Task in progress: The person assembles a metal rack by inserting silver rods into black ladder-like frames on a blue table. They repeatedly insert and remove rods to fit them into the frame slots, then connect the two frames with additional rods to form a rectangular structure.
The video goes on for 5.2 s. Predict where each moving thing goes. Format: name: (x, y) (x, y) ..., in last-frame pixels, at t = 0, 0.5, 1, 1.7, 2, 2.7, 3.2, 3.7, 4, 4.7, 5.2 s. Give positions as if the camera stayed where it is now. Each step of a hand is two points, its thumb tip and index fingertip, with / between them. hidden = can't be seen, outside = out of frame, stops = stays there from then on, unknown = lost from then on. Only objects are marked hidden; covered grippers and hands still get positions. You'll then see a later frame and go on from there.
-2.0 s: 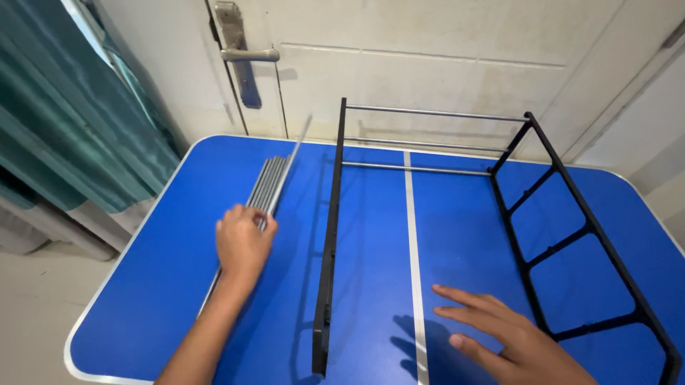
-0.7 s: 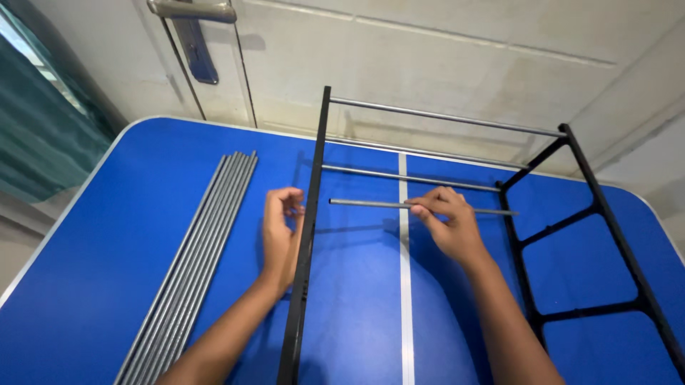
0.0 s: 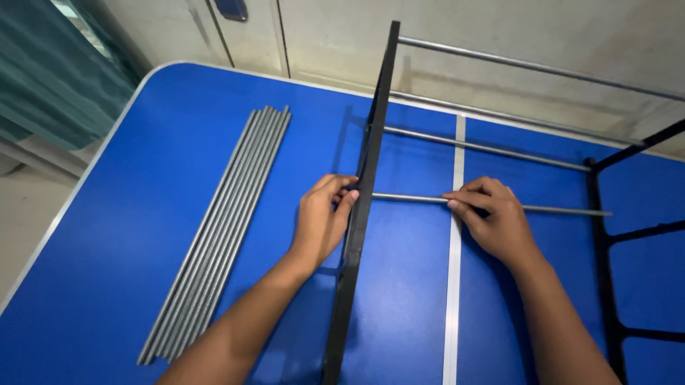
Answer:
silver metal rod: (490, 205) (487, 205) (487, 210) (486, 210) (485, 211) (484, 204) (484, 210) (485, 205) (474, 203) (469, 206) (468, 208)
left hand: (354, 194)/(355, 179) (354, 194)/(355, 182) (356, 191)/(354, 182) (358, 191)/(356, 182) (355, 191)/(351, 184) (374, 193)/(366, 190) (384, 214)/(399, 197) (385, 205)/(402, 188) (378, 206)/(405, 188) stops
right hand: (450, 205)/(445, 196) (449, 205)/(445, 197) (448, 208)/(448, 199) (445, 209)/(447, 201) (447, 211)/(444, 203) (661, 331)/(684, 296) outside (586, 244)/(609, 220) (588, 231)/(599, 220) (603, 229)/(599, 219) (602, 228)/(599, 215)

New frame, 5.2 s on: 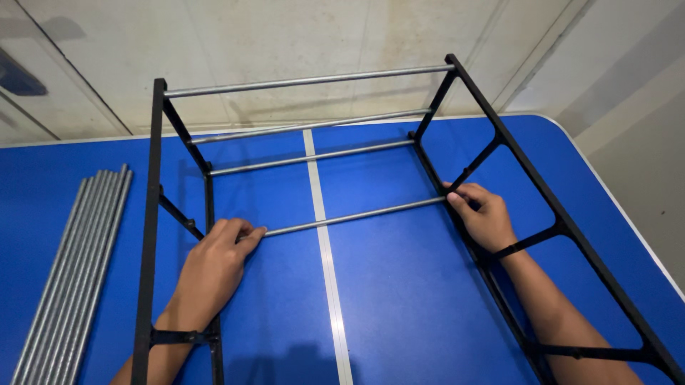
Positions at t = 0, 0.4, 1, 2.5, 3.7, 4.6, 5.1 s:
silver metal rod: (334, 220) (333, 219) (334, 218) (337, 218) (332, 214) (330, 213) (328, 196)
left hand: (241, 247)/(263, 228) (241, 245)/(264, 227) (244, 244)/(263, 226) (246, 243)/(265, 227) (211, 232)/(200, 249) (199, 231)/(194, 236) (202, 239)/(195, 218)
right hand: (449, 197)/(445, 185) (450, 196)/(446, 186) (449, 195)/(445, 184) (452, 192)/(447, 185) (452, 191)/(455, 187) (452, 199)/(453, 193) (497, 176)/(455, 173)

